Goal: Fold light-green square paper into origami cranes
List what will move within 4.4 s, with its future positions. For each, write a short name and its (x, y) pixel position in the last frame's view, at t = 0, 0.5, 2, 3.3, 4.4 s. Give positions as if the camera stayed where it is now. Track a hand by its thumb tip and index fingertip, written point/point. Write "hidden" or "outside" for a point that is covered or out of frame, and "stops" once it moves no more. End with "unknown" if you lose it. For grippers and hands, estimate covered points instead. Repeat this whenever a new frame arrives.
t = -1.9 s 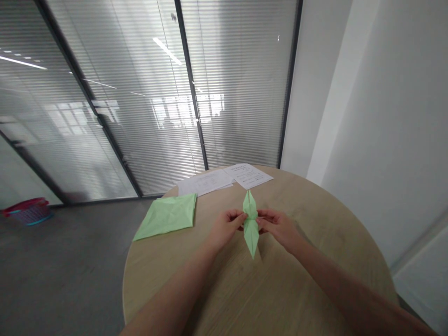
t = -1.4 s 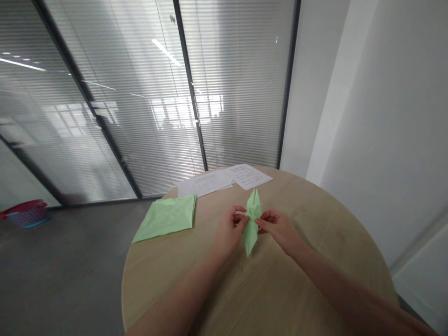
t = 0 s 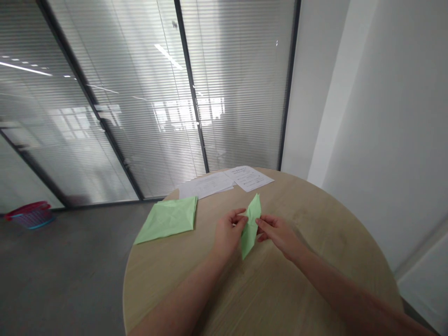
light-green origami crane: (251, 225) (256, 214) stops
left hand: (247, 217)/(247, 211) (249, 217)/(253, 218) (250, 215)/(241, 212) (255, 222)/(252, 222) (252, 222)/(246, 216)
right hand: (254, 220)/(252, 226) (256, 219)/(256, 228) (253, 222)/(253, 210) (256, 218)/(263, 220) (252, 227)/(255, 224)

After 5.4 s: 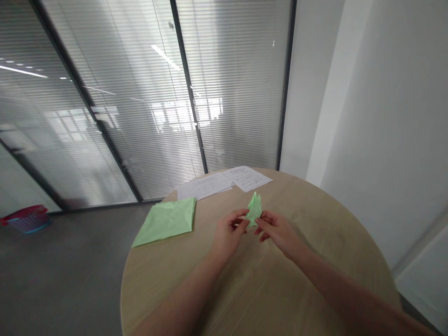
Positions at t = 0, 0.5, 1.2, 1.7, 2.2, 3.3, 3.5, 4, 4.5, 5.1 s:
left hand: (250, 221)/(250, 212) (250, 220)/(253, 221) (249, 221)/(249, 218) (251, 221)/(247, 211) (251, 220)/(249, 227) (248, 218)/(253, 220) (250, 215)/(256, 221) (253, 220)/(256, 221) (248, 218)/(245, 206) (250, 221)/(252, 219)

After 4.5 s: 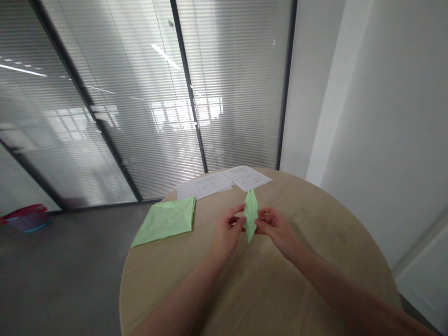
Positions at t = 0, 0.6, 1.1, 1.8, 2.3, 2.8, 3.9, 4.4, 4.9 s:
light-green origami crane: (251, 214) (252, 218) (254, 218) (252, 221) (253, 224) (256, 225) (257, 225) (258, 233) (259, 235)
left hand: (248, 218)/(245, 206) (250, 220)/(252, 218) (244, 217)/(244, 212) (252, 220)/(251, 229) (252, 220)/(252, 228) (253, 223)/(252, 228) (254, 222)/(251, 227) (247, 218)/(247, 213) (242, 219)/(243, 218)
right hand: (254, 220)/(259, 217) (254, 221)/(258, 218) (257, 219)/(254, 220) (255, 218)/(251, 213) (253, 222)/(254, 227) (254, 223)/(255, 229) (253, 223)/(251, 226) (254, 225)/(251, 231) (253, 228)/(251, 233)

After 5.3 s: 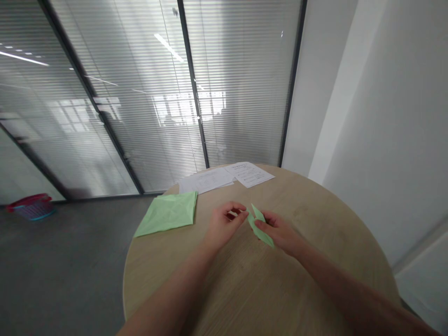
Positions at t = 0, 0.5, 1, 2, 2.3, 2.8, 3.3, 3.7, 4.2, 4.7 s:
light-green origami crane: (260, 228) (259, 227) (260, 226) (250, 228) (254, 220) (255, 224) (252, 218) (253, 216) (255, 219) (260, 218)
left hand: (246, 212)/(246, 212) (247, 211)/(244, 205) (252, 212)/(252, 212) (247, 208)/(245, 214) (252, 214)/(249, 215) (254, 219)/(252, 221) (246, 210)/(244, 213) (247, 212)/(246, 213) (249, 219)/(249, 217) (261, 226)/(255, 232)
right hand: (253, 221)/(250, 223) (253, 221)/(252, 226) (253, 219)/(252, 223) (249, 228)/(250, 232) (252, 220)/(252, 218) (255, 216)/(254, 217) (261, 211)/(260, 213) (262, 211)/(261, 211) (262, 206)/(257, 212) (262, 211)/(258, 215)

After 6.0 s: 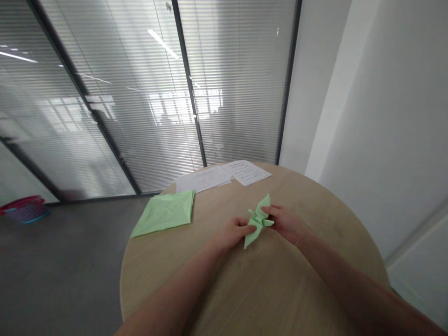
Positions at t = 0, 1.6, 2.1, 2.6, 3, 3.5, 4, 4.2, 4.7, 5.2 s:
light-green origami crane: (258, 220) hidden hidden (277, 181) stops
light-green square paper sheet: (166, 212) (166, 212) (166, 212) (166, 212) (166, 212) (166, 212) (166, 212) (167, 211) (164, 214) (210, 229)
left hand: (259, 228)/(253, 236) (253, 237)/(255, 226) (252, 236)/(255, 225) (251, 228)/(248, 216) (250, 229)/(249, 218) (202, 219)/(197, 206) (166, 230)/(175, 223) (167, 231)/(173, 229) (162, 233)/(166, 233) (214, 252)/(216, 252)

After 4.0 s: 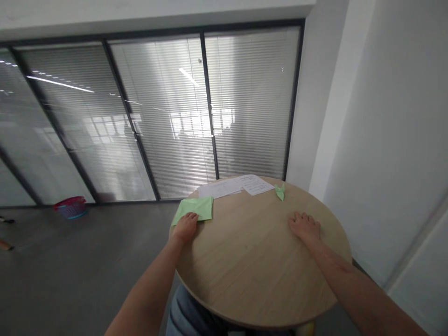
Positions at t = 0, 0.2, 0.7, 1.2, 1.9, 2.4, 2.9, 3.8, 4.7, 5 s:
light-green square paper sheet: (194, 210) (194, 210) (193, 211) (226, 224) (249, 236) (249, 217) (253, 216) (257, 221) (254, 221) (249, 239)
left hand: (194, 223)/(199, 219) (194, 224)/(197, 224) (191, 225)/(193, 226) (229, 240)/(230, 241) (233, 231)/(227, 213) (236, 208)/(236, 206) (241, 211)/(242, 212) (240, 215)/(242, 210) (236, 209)/(237, 203) (247, 223)/(247, 229)
right hand: (292, 218)/(296, 216) (292, 218)/(296, 216) (292, 218)/(295, 215) (291, 220)/(290, 211) (274, 222)/(272, 220) (278, 203)/(272, 204) (263, 214)/(262, 215) (273, 211)/(270, 210) (265, 212)/(263, 212) (260, 219)/(258, 219)

